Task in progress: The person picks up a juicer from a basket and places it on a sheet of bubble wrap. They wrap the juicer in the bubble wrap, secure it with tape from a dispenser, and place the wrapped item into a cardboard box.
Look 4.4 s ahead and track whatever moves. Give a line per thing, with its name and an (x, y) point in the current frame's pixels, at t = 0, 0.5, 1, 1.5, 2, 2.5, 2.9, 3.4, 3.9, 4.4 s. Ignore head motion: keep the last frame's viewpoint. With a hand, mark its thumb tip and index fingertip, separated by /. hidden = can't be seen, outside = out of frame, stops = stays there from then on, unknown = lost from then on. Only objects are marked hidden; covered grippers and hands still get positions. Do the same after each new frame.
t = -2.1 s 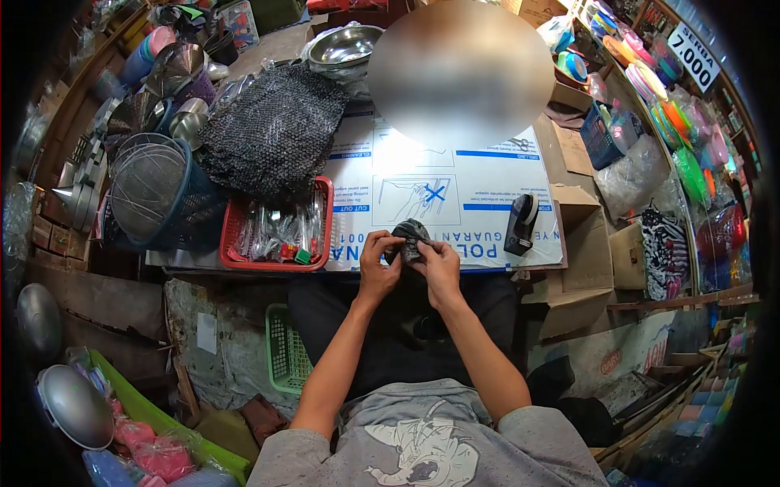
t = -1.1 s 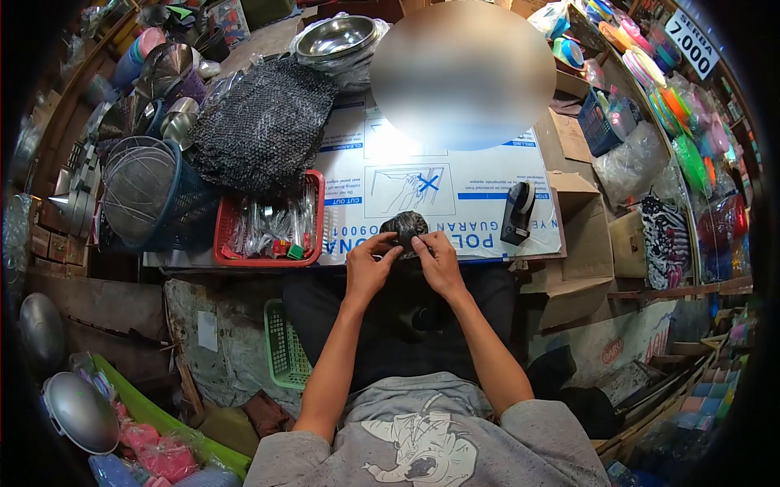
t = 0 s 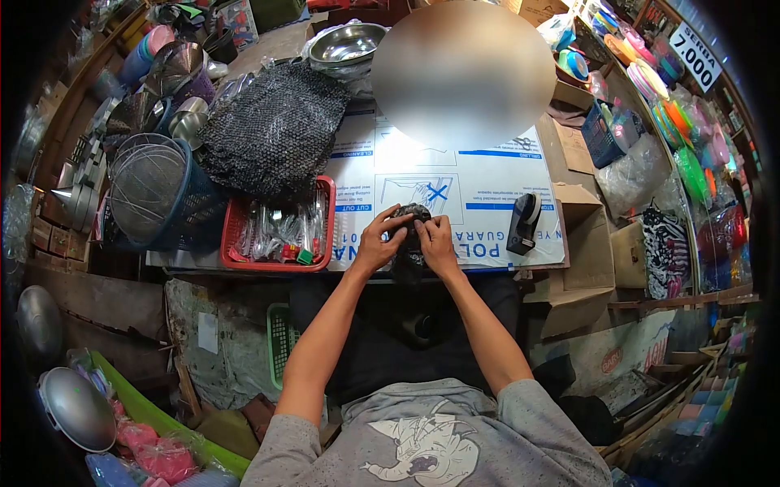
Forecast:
left hand: (402, 232)/(409, 215) (408, 231)/(418, 214) (412, 233)/(422, 215) (410, 232)/(420, 215) (409, 231)/(420, 213) (411, 232)/(415, 208) (411, 232)/(406, 209) (409, 232)/(409, 221) (412, 232)/(415, 221) (415, 241)/(409, 218)
right hand: (416, 224)/(422, 232) (470, 237)/(472, 240) (532, 231)/(529, 238) (528, 255)/(522, 266) (521, 255)/(519, 260) (443, 245)/(442, 241) (416, 235)/(417, 237) (416, 230)/(419, 237) (417, 235)/(427, 245) (443, 264)/(452, 264)

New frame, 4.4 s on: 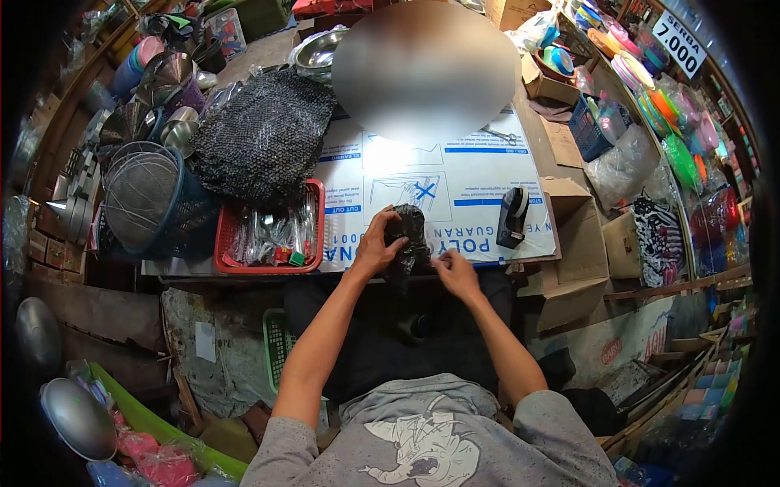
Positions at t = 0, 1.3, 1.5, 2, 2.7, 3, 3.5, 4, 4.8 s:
black bubble-wrapped juicer: (408, 235) (428, 239) (428, 240) (429, 239) (429, 239) (429, 239) (424, 238) stops
left hand: (404, 237)/(397, 215) (421, 250)/(419, 211) (421, 249)/(419, 212) unknown
right hand: (433, 260)/(442, 259) (518, 222)/(509, 230) (520, 228)/(511, 236) (517, 246)/(506, 253) (515, 250)/(506, 253) (512, 250)/(504, 254) (501, 252)/(500, 255) (434, 249)/(436, 248) (436, 247)/(441, 246)

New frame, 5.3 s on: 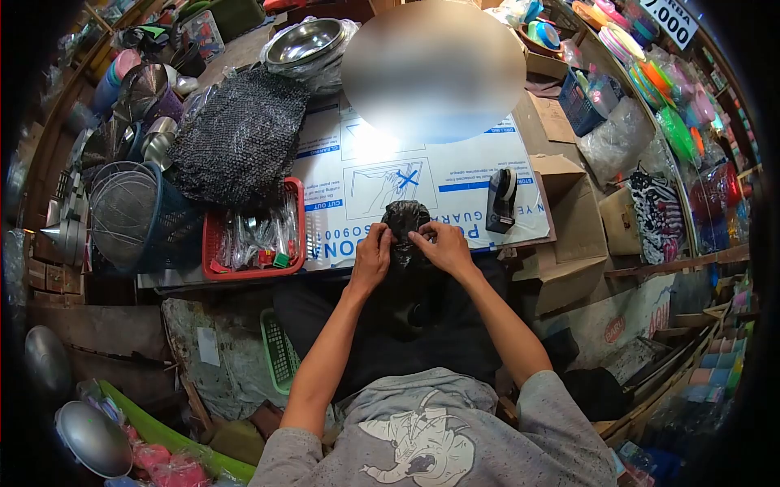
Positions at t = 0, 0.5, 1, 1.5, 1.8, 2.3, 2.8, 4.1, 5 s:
left hand: (388, 231)/(387, 228) (390, 230)/(389, 230) (390, 227)/(387, 229) (388, 225)/(384, 227) (385, 225)/(380, 230) (393, 224)/(385, 211) (378, 227)/(368, 216) (393, 249)/(381, 230) (393, 257)/(390, 244)
right hand: (413, 234)/(422, 233) (420, 230)/(426, 226) (420, 224)/(425, 220) (418, 222)/(424, 220) (415, 226)/(421, 225) (418, 228)/(429, 227) (430, 228)/(429, 221) (401, 259)/(418, 228) (407, 253)/(423, 241)

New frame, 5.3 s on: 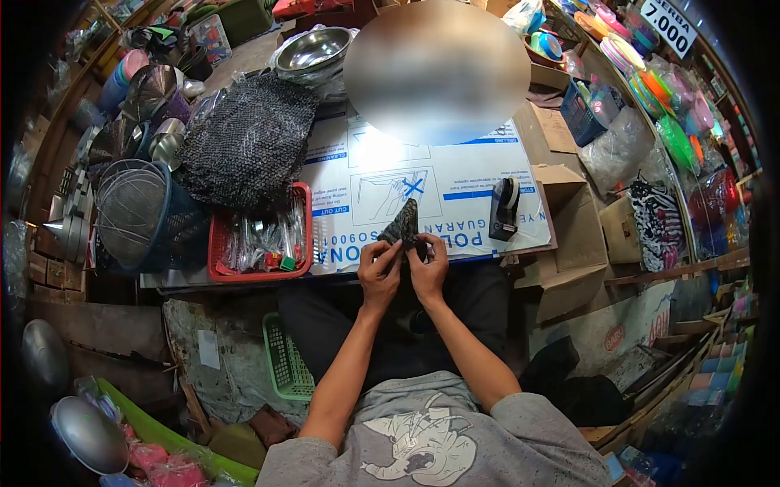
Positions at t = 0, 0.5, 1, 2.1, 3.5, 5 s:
black bubble-wrapped juicer: (403, 230) (398, 236) (388, 239) (394, 247) (397, 254) (404, 253)
left hand: (397, 254)/(399, 240) (394, 260)/(393, 249) (386, 256)/(379, 246) (384, 266)/(390, 254) (390, 264)/(395, 243) (397, 262)/(395, 240)
right hand: (410, 249)/(420, 239) (404, 260)/(406, 245) (402, 252)/(405, 235) (406, 263)/(399, 254) (421, 262)/(427, 255) (508, 241)/(503, 251)

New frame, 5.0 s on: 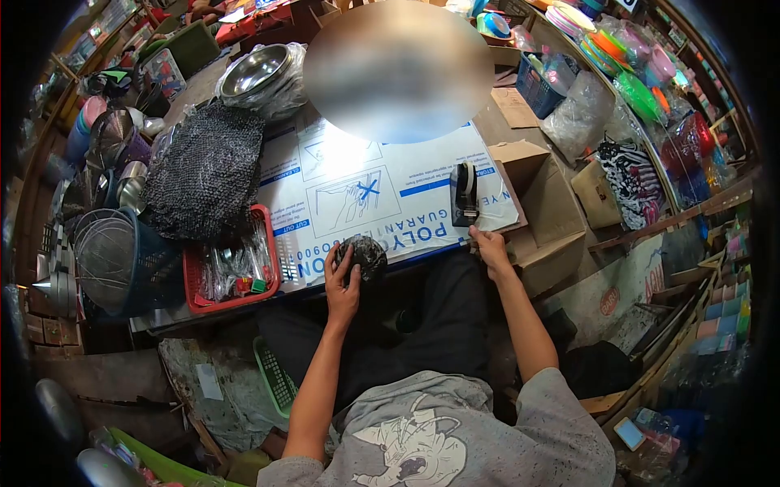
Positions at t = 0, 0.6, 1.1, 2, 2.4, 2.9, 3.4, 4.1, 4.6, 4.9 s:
left hand: (357, 267)/(351, 246) (358, 268)/(352, 248) (361, 267)/(353, 247) (365, 269)/(360, 248) (357, 256)/(358, 245) (355, 258)/(358, 252) (363, 267)/(359, 250) (359, 275)/(344, 263) (370, 287)/(352, 264) (370, 283)/(349, 257)
right hand: (471, 226)/(468, 238) (458, 234)/(462, 237) (363, 274)/(366, 273) (361, 263)/(373, 275) (363, 266)/(371, 273) (366, 275)/(371, 277) (372, 276)/(378, 277) (363, 262)/(375, 260) (370, 260)/(377, 260) (379, 259)/(380, 255)

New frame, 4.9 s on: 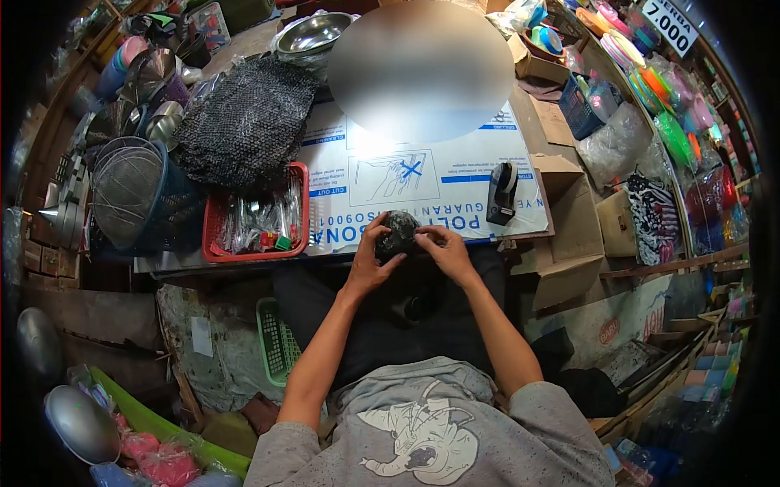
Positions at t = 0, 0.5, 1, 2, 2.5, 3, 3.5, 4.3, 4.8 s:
left hand: (404, 258)/(390, 229) (402, 249)/(394, 218) (400, 251)/(408, 229) (403, 244)/(393, 233) (401, 246)/(387, 240) (404, 248)/(387, 247) (395, 249)/(385, 238) (383, 233)/(382, 233) (385, 233)/(385, 234)
right hand: (418, 236)/(418, 233) (515, 202)/(517, 206) (511, 195)/(505, 203) (500, 228)/(496, 235) (500, 227)/(500, 235) (473, 229)/(473, 232) (408, 238)/(407, 242) (407, 235)/(413, 232) (412, 231)/(419, 228)

